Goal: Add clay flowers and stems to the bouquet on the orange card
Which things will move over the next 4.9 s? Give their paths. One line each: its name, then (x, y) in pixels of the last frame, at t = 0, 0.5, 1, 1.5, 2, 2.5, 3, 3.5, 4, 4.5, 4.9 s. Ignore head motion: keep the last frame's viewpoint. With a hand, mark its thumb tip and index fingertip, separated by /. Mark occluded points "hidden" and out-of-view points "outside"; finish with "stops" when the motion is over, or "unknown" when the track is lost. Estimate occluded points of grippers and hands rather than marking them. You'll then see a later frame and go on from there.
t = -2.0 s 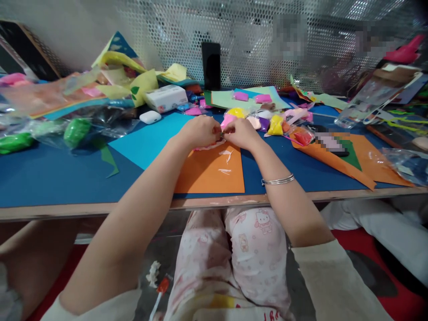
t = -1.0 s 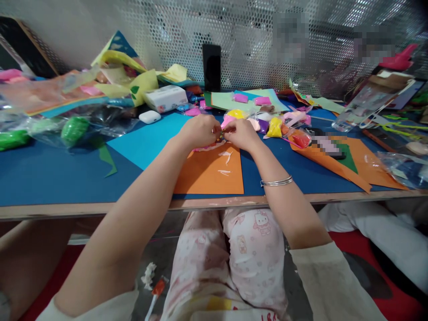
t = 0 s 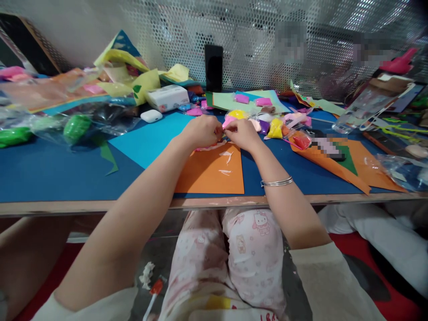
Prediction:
left hand: (216, 134)/(217, 137) (218, 130)/(220, 130) (221, 129)/(222, 128) (219, 129)/(220, 130) (217, 131)/(219, 131) (215, 132)/(218, 134) stops
right hand: (227, 131)/(221, 132) (227, 128)/(223, 131) (227, 128)/(222, 131) (227, 128)/(223, 131) (227, 131)/(221, 131) (227, 133)/(220, 132) (226, 135)/(222, 138) stops

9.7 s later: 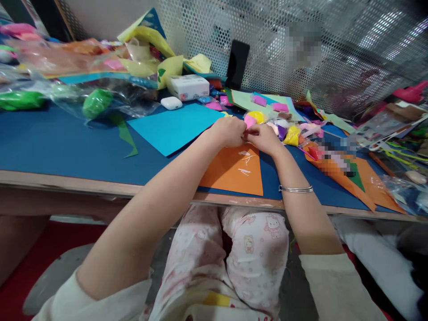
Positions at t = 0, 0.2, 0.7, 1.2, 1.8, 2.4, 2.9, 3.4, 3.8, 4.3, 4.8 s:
small clear plastic bag: (245, 157) (245, 157) (244, 156) (244, 153) (247, 155) (244, 169) (244, 172) (243, 172) (244, 171) (244, 149) (244, 148)
left hand: (238, 139)/(240, 134) (239, 138)/(240, 134) (241, 136)/(239, 133) (237, 133)/(239, 131) (247, 153)/(240, 149) (254, 153)/(250, 154) (257, 152)/(255, 156) (257, 153)/(251, 153) (257, 154)/(250, 157) (247, 113)/(243, 121) (245, 111)/(239, 115)
right hand: (244, 135)/(242, 138) (244, 135)/(242, 138) (244, 135)/(243, 138) (251, 125)/(248, 129) (254, 125)/(252, 131) (252, 125)/(249, 131) (252, 125)/(249, 131) (254, 125)/(252, 132) (253, 125)/(253, 131) (251, 105)/(239, 128) (253, 98)/(240, 115)

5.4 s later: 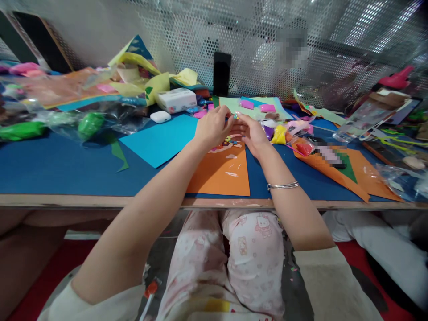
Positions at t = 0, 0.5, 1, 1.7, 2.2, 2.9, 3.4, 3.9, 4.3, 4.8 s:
left hand: (230, 117)/(229, 118) (231, 115)/(225, 126) (229, 115)/(223, 123) (228, 117)/(224, 127) (227, 125)/(226, 134) (227, 122)/(224, 132) (225, 129)/(224, 136) (224, 132)/(223, 137) stops
right hand: (234, 105)/(227, 119) (235, 106)/(226, 117) (232, 111)/(225, 121) (229, 115)/(230, 126) (231, 122)/(230, 128) (229, 120)/(225, 126) (232, 131)/(229, 139) (232, 135)/(228, 143) stops

